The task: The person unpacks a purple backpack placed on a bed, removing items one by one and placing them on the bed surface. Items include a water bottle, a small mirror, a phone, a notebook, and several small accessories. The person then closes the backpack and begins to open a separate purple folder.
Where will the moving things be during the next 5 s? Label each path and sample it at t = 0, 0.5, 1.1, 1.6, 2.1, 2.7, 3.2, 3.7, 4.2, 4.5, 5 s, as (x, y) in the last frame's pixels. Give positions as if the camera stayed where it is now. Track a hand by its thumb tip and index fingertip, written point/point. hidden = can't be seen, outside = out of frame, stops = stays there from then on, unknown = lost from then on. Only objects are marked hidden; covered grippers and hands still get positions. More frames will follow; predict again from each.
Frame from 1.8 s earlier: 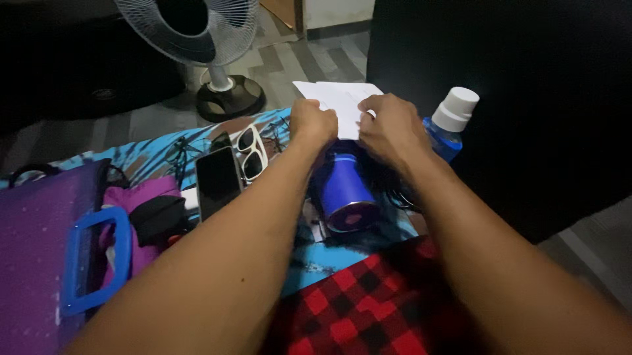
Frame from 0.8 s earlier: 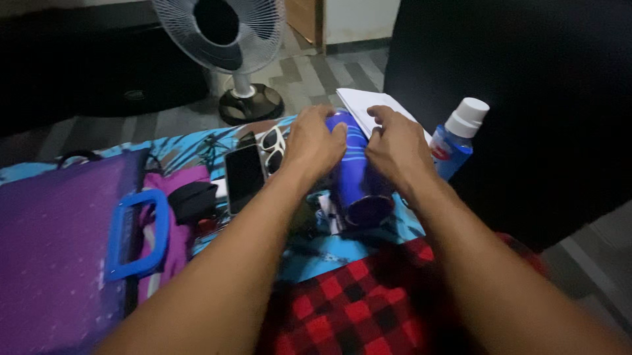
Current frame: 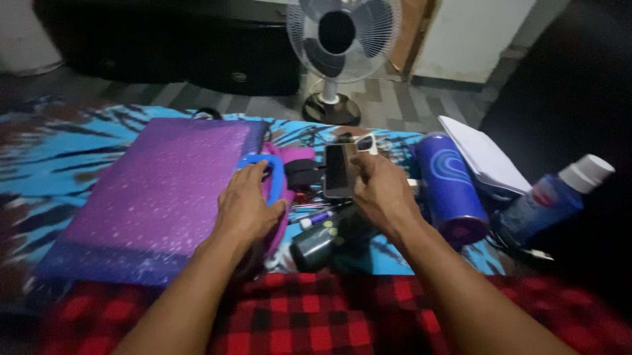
purple zip folder with blue handles: (163, 195) (180, 192) (163, 199) (163, 204) (166, 204) (167, 201) (165, 200) (166, 203) (165, 200) (170, 198) (169, 193)
pink folder: hidden hidden (223, 177) (222, 171) (224, 165) (235, 193) (247, 198) (254, 202) (292, 200) (330, 189) (382, 167)
left hand: (283, 202)/(262, 162) (248, 184)/(243, 186) (169, 143)/(189, 149) (159, 137)/(179, 143) (165, 140)/(185, 146) (161, 143)/(184, 146) (159, 152)/(182, 153) (193, 159)/(210, 166) (217, 169)/(226, 179) (240, 180)/(238, 181) (270, 225)/(241, 176)
right hand: (359, 173)/(354, 159) (288, 165)/(283, 161) (233, 177)/(230, 173) (215, 177)/(214, 182) (216, 183)/(213, 186) (245, 189)/(243, 193) (269, 201)/(266, 199) (263, 197)/(263, 200) (335, 185)/(326, 177) (379, 172)/(372, 166) (430, 154)/(422, 150)

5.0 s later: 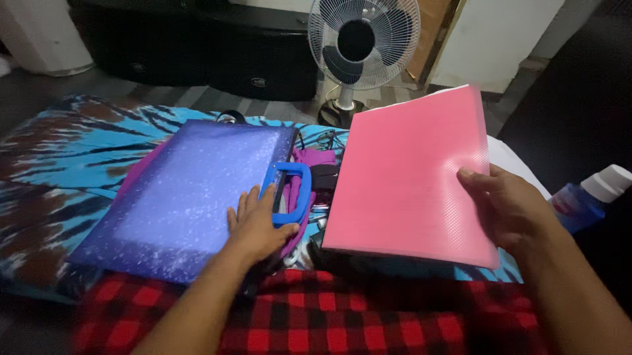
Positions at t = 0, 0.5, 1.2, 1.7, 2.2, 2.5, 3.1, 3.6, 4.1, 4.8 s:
purple zip folder with blue handles: (193, 195) (189, 195) (155, 185) (71, 174) (39, 177) (42, 180) (36, 181) outside (8, 213) (56, 210)
pink folder: (413, 179) (418, 177) (407, 181) (317, 179) (262, 179) (260, 183) (255, 186) (246, 180) stops
clear sleeve with white paper: hidden hidden hidden hidden hidden hidden hidden (101, 188) (109, 180) (148, 195)
purple backpack: (301, 192) (301, 195) (273, 173) (199, 158) (177, 153) (179, 150) outside stops
left hand: (295, 231)/(270, 182) (286, 233)/(264, 187) (239, 219)/(233, 180) (156, 206)/(146, 169) (144, 205)/(129, 172) (153, 202)/(139, 176) (144, 183)/(135, 177) (64, 158)/(71, 163) (20, 148)/(39, 147) (86, 158)/(97, 158)
right hand: (464, 168)/(454, 164) (471, 169)/(465, 165) (456, 174)/(450, 173) (360, 168)/(352, 163) (302, 172)/(297, 171) (302, 177)/(303, 182) (305, 161)/(315, 153) (165, 145)/(160, 148) (112, 187)/(125, 192) (159, 181)/(159, 186)

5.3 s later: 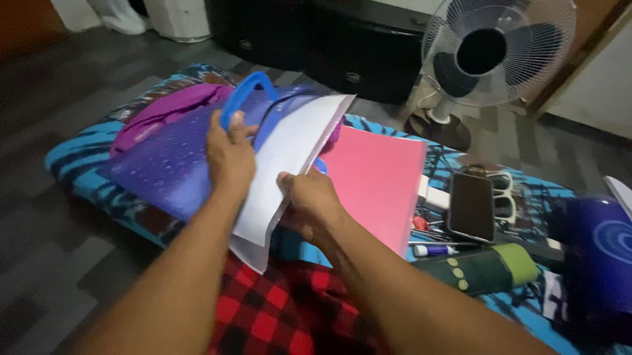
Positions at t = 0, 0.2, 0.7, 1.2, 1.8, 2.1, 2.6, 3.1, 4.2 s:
purple zip folder with blue handles: (193, 158) (181, 160) (180, 162) (178, 161) (184, 167) (192, 166) (210, 189) (247, 180) (233, 216)
clear sleeve with white paper: (281, 168) (294, 169) (370, 181) (438, 200) (358, 191) stops
left hand: (237, 115)/(228, 112) (217, 111)/(213, 110) (211, 112)/(212, 116) (219, 121)/(217, 126) (218, 114)/(220, 116) (216, 113)/(223, 113) (234, 128)/(246, 133) (311, 89)/(320, 77) (309, 95)/(316, 89)
right hand: (280, 176)/(281, 170) (320, 164)/(316, 166) (415, 179)/(405, 176) (474, 192)/(464, 195) (397, 186)/(396, 195) (387, 164)/(408, 154) (330, 128)/(328, 130) (330, 113)/(325, 116) (306, 142)/(304, 148)

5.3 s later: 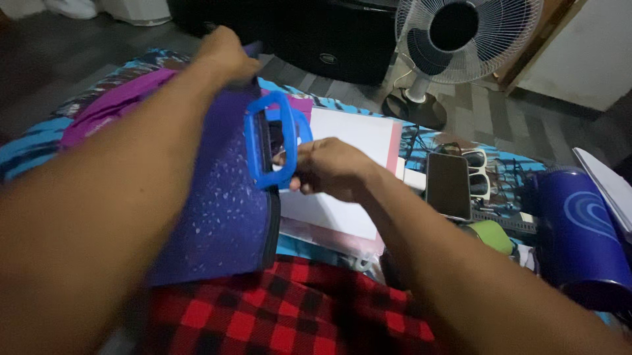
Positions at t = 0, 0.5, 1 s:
purple zip folder with blue handles: (212, 187) (188, 159) (161, 148)
left hand: (253, 67)/(234, 54) (220, 33)/(203, 26) (277, 114)/(245, 89)
right hand: (286, 159)/(279, 168) (270, 219)/(264, 228) (250, 214)/(247, 221)

